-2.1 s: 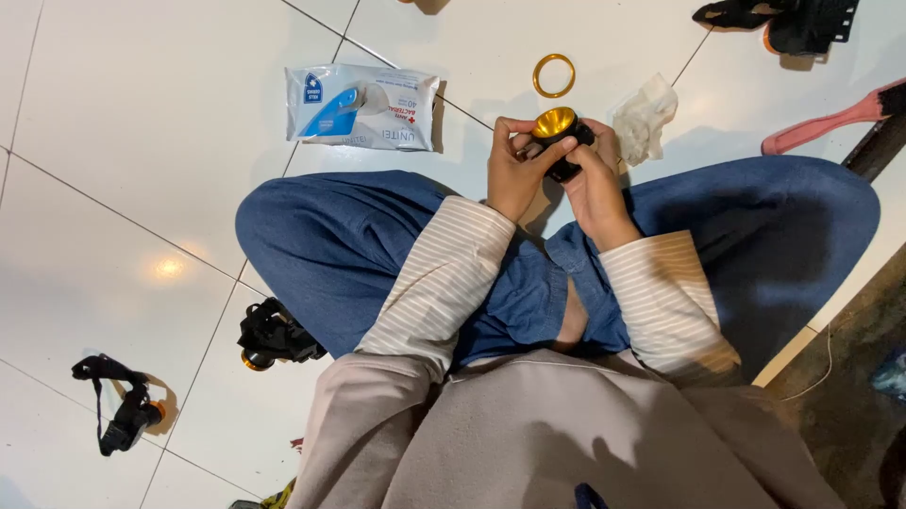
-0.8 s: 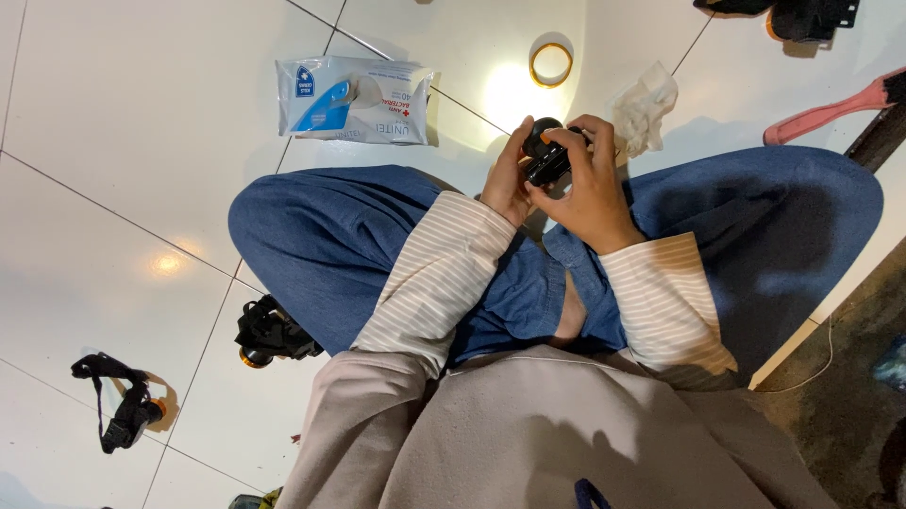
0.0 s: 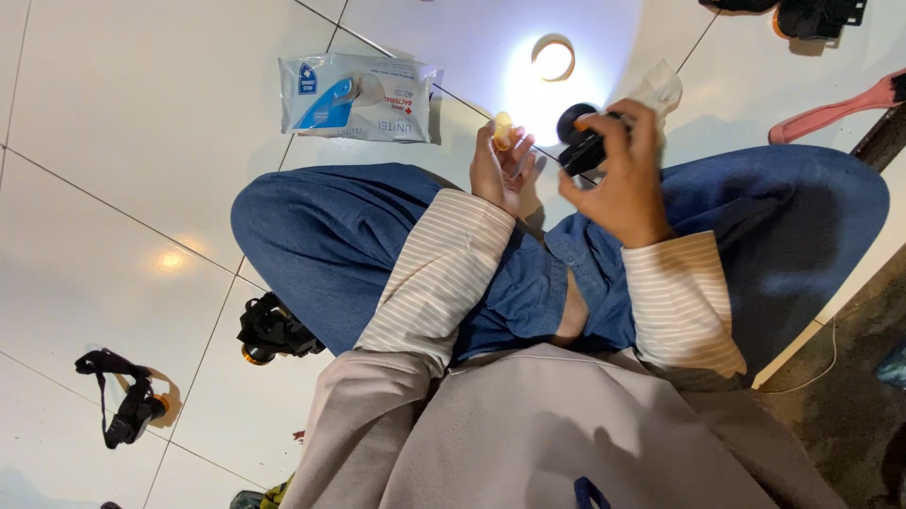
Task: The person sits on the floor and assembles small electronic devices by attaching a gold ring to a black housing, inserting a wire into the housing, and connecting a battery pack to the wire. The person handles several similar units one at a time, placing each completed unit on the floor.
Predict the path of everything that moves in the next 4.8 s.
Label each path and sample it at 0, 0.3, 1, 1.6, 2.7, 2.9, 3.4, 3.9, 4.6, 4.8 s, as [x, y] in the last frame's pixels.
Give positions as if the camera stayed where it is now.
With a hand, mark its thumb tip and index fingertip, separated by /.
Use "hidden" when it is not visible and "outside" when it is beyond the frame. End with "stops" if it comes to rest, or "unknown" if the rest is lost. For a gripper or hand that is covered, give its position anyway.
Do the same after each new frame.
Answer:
black headlamp housing with orange button: [585, 140] [622, 125] [554, 147] [547, 153] [540, 150] [539, 150] [540, 157] [539, 156] [541, 148] [545, 148]
gold reflector cone: [503, 133] [488, 137] [547, 113] [523, 147] hidden hidden hidden hidden hidden hidden
left hand: [494, 121]/[508, 133] [476, 127]/[498, 138] [533, 113]/[553, 136] [532, 120]/[550, 140] [536, 109]/[529, 138] [537, 113]/[527, 140] [539, 116]/[533, 145] [538, 113]/[536, 141] [527, 115]/[523, 132] [533, 114]/[534, 122]
right hand: [569, 173]/[584, 119] [597, 157]/[630, 103] [544, 178]/[555, 127] [526, 178]/[552, 139] [550, 171]/[540, 138] [545, 170]/[543, 140] [542, 174]/[539, 148] [544, 172]/[541, 146] [568, 96]/[577, 59] [555, 93]/[558, 49]

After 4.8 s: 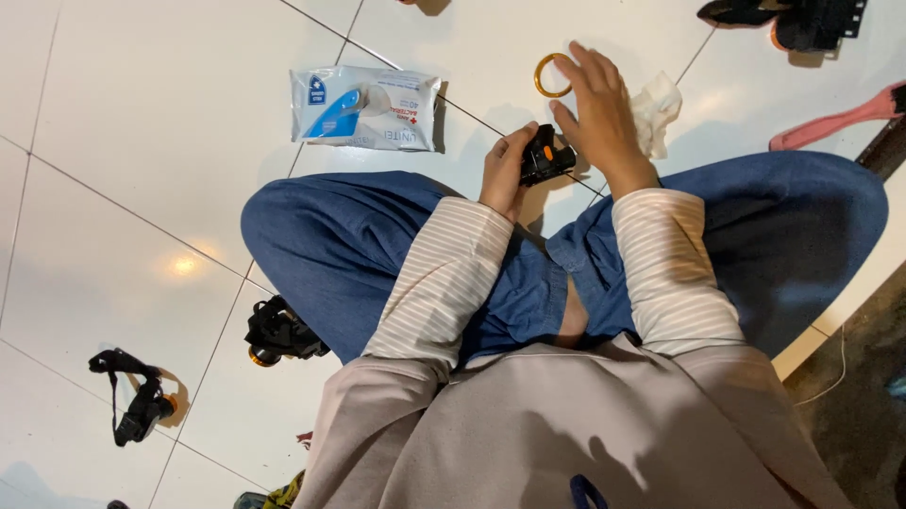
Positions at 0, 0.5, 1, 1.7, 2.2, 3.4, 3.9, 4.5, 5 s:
black headlamp housing with orange button: [545, 156] [548, 161] [553, 173] [548, 193] [537, 171] [542, 189] [543, 185] [544, 179] [541, 176]
gold ring: [553, 75] [569, 94] [563, 149] [576, 166] [568, 165] [568, 171] [567, 168] [570, 159] [566, 154]
left hand: [532, 123]/[535, 131] [545, 130]/[545, 125] [564, 154]/[549, 113] [569, 164]/[564, 150] [553, 146]/[535, 130] [558, 147]/[559, 159] [544, 144]/[569, 147] [551, 150]/[566, 144] [550, 145]/[561, 136]
right hand: [555, 103]/[557, 60] [576, 106]/[563, 83] [574, 166]/[570, 122] [567, 184]/[575, 141] [555, 180]/[576, 138] [560, 199]/[569, 141] [566, 192]/[573, 133] [589, 157]/[578, 130] [567, 176]/[569, 130]

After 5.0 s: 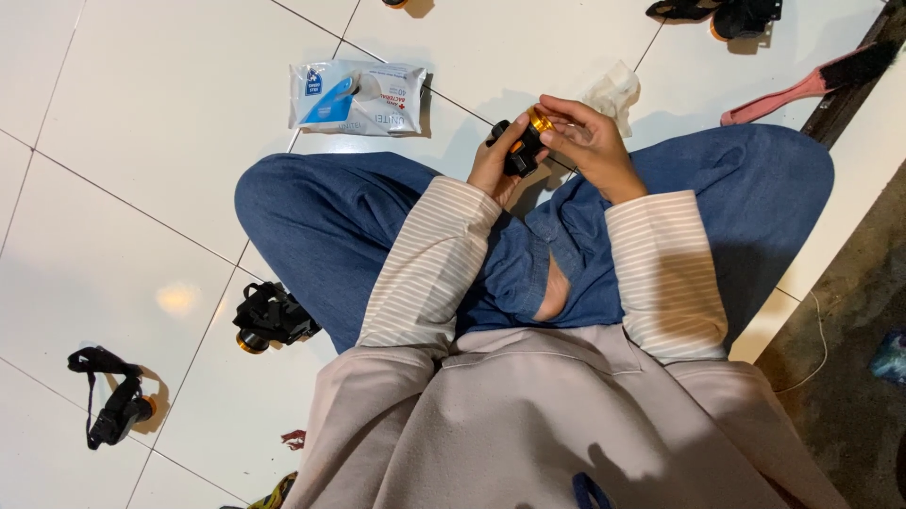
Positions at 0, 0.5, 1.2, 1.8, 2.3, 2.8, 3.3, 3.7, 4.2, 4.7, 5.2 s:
left hand: [525, 116]/[536, 114] [532, 119]/[527, 127] [550, 135]/[524, 120] [548, 128]/[521, 116] [540, 124]/[518, 120] [536, 112]/[529, 119] [537, 110]/[529, 115] [525, 105]/[527, 111] [531, 112]/[523, 116] stops
right hand: [542, 138]/[541, 100] [529, 124]/[542, 105] [544, 144]/[549, 96] [540, 144]/[547, 97] [538, 144]/[543, 97] [544, 147]/[548, 88] [539, 130]/[552, 90] [555, 119]/[554, 72] [549, 125]/[548, 85] [544, 131]/[542, 85] [545, 141]/[544, 90]

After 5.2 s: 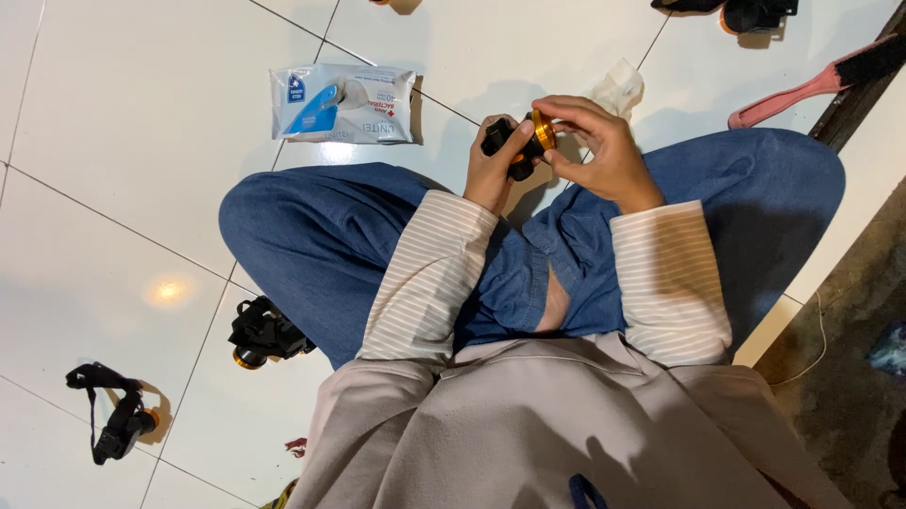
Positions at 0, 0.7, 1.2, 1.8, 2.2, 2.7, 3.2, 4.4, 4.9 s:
black headlamp housing with orange button: [511, 144] [512, 141] [524, 149] [517, 139] [517, 138] [536, 158] [521, 141] [519, 142] [527, 150]
gold ring: [542, 130] [546, 128] [555, 136] [549, 129] [549, 129] [566, 148] [550, 127] stops
left hand: [530, 120]/[522, 125] [536, 132]/[518, 129] [565, 171]/[518, 137] [555, 153]/[521, 128] [551, 158]/[520, 126] [574, 177]/[535, 143] [562, 162]/[521, 128] [556, 163]/[527, 129] [555, 176]/[530, 135]
right hand: [543, 158]/[541, 106] [543, 151]/[546, 107] [551, 137]/[552, 109] [567, 142]/[554, 98] [557, 155]/[551, 101] [566, 115]/[570, 172] [550, 147]/[545, 103] [549, 147]/[547, 111] [560, 127]/[545, 130]

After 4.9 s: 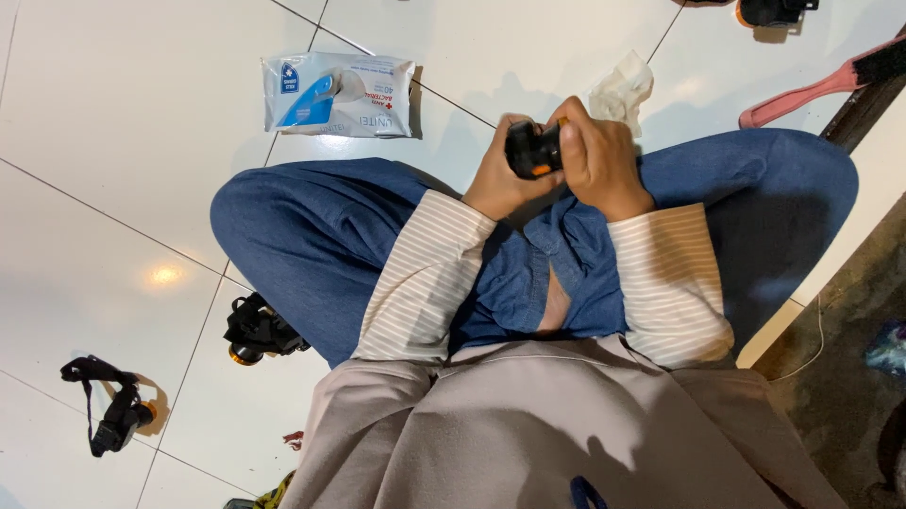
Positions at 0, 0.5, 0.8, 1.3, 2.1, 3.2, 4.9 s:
black headlamp housing with orange button: [532, 148] [533, 149] [539, 147] [544, 133] [524, 136] [469, 126] [507, 112]
gold ring: [561, 124] hidden hidden hidden [547, 117] [484, 105] [527, 94]
left hand: [560, 176]/[535, 132] [546, 171]/[529, 128] [565, 175]/[537, 119] [540, 152]/[538, 88] [535, 130]/[530, 104] [466, 111]/[454, 105] [515, 105]/[504, 90]
right hand: [568, 128]/[551, 128] [568, 122]/[550, 135] [573, 108]/[549, 133] [567, 92]/[552, 143] [559, 86]/[561, 121] [724, 57]/[682, 60] unknown

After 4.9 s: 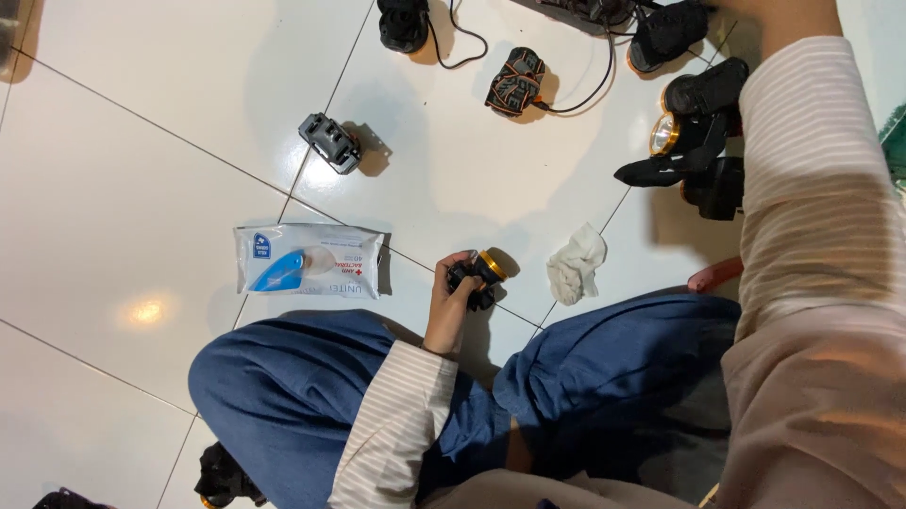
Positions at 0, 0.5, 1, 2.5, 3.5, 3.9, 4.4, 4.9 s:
black headlamp housing with orange button: [473, 280] [478, 283] [482, 283] hidden hidden hidden [432, 304] [539, 210]
gold ring: [491, 264] [496, 268] [500, 269] hidden hidden hidden [463, 307] [516, 226]
gold reflector cone: hidden hidden hidden hidden hidden hidden [469, 308] [516, 227]
black headlamp with wrapped strap: [668, 35] [668, 35] hidden [579, 169] [577, 186] [480, 246] [462, 275] [462, 275]
black charging cable: hidden hidden hidden [634, 104] [646, 119] [652, 127] [642, 145] [650, 139]
left hand: [480, 278]/[470, 256] [483, 284]/[474, 259] [485, 283]/[478, 259] [559, 195]/[584, 146] [559, 208]/[580, 167] [473, 264]/[473, 222] [438, 274]/[424, 267] [508, 187]/[539, 171]

